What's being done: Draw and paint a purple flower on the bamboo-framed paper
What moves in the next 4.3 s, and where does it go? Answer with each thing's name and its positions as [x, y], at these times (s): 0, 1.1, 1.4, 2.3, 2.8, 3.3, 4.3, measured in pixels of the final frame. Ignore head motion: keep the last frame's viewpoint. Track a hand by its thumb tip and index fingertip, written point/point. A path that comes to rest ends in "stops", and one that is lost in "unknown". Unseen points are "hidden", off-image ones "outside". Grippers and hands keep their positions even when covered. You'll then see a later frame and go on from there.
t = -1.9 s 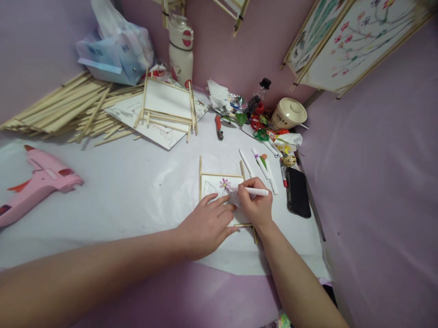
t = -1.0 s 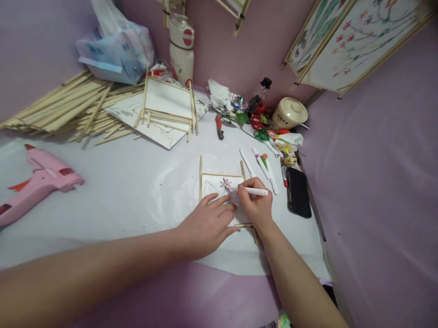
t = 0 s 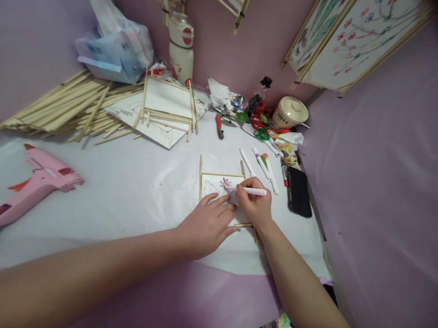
white marker with purple tip: [250, 190] [252, 190] [253, 191] [251, 191] [263, 182] [264, 184] [258, 181]
left hand: [238, 228]/[231, 226] [237, 227]/[231, 225] [238, 228]/[231, 226] [237, 227]/[231, 225] [238, 246]/[235, 240] [243, 286]/[239, 271] outside/[223, 300]
right hand: [240, 186]/[241, 192] [241, 185]/[242, 191] [241, 186]/[243, 191] [240, 187]/[241, 193] [254, 178]/[253, 171] [253, 180]/[251, 183] [254, 176]/[248, 172]

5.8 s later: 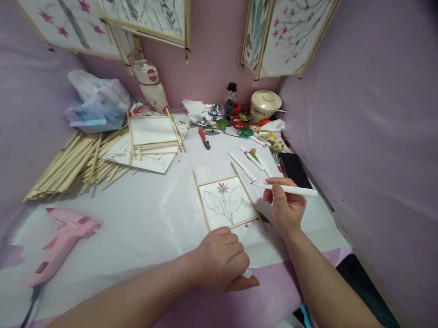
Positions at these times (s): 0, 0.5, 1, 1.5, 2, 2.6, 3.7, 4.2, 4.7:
white marker with purple tip: [286, 189] [298, 199] [278, 218] [269, 226] [259, 222] [243, 221] [274, 179] [259, 174] [258, 177]
white marker cap: [247, 272] [239, 240] [238, 232] [240, 234] [235, 229] [231, 223] hidden hidden hidden
left hand: [260, 281]/[238, 271] [248, 246]/[237, 245] [248, 235]/[240, 234] [245, 241]/[242, 239] [239, 231]/[239, 236] [232, 221]/[235, 222] [226, 217]/[225, 204] [228, 217]/[231, 210] [243, 253]/[253, 254]
right hand: [274, 184]/[266, 183] [292, 195]/[283, 205] [264, 221]/[261, 224] [252, 231]/[250, 235] [262, 226]/[249, 207] [249, 205]/[245, 217] [272, 177]/[269, 172] [267, 181]/[261, 171] [269, 179]/[264, 172]

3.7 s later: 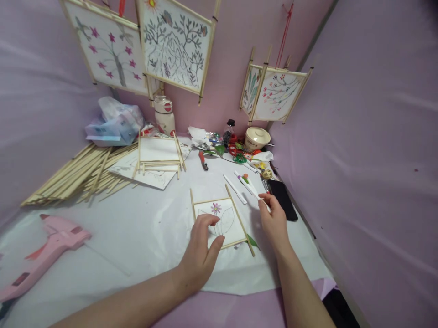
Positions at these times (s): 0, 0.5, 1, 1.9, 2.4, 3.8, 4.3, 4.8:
white marker with purple tip: [264, 203] [250, 198] stops
crumpled white tissue: [198, 136] [198, 136] [198, 136] [198, 136] [198, 136] [185, 141] [182, 141] [178, 142]
left hand: [218, 235]/[219, 222] [221, 235]/[224, 229] [232, 273]/[241, 274] [238, 285]/[244, 293] [231, 285]/[240, 286] unknown
right hand: [261, 201]/[259, 197] [257, 205]/[253, 195] [259, 203]/[255, 197] [259, 203]/[255, 200] [222, 158]/[220, 151] [189, 143]/[185, 136] [187, 148]/[183, 140] [182, 151]/[179, 139]

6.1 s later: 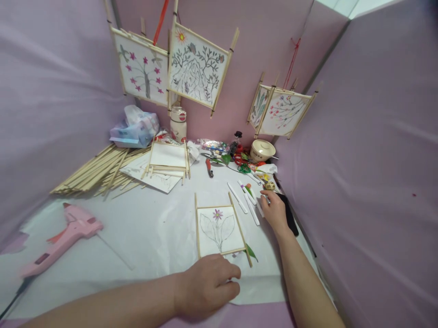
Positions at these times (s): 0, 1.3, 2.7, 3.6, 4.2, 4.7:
left hand: [236, 285]/[236, 284] [236, 286]/[232, 291] [241, 292]/[233, 295] stops
right hand: [264, 197]/[259, 193] [263, 197]/[259, 194] [263, 198]/[258, 196] [262, 199]/[257, 197] [262, 198]/[257, 197] [246, 166]/[243, 165]

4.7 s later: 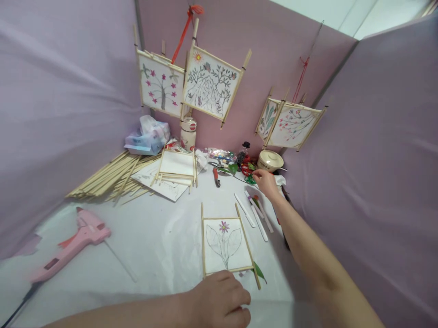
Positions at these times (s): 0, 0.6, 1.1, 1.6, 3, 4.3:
small purple paint pot: hidden hidden hidden [241, 173] [248, 241] [221, 248]
left hand: [246, 319]/[243, 321] [246, 320]/[241, 309] [248, 318]/[242, 307] [249, 316]/[242, 308] [249, 237]/[246, 231] [219, 246]/[221, 240]
right hand: [255, 177]/[252, 175] [239, 168]/[241, 169] [243, 167]/[242, 166] [242, 173]/[240, 172] [241, 244]/[241, 240] [245, 256]/[241, 243]

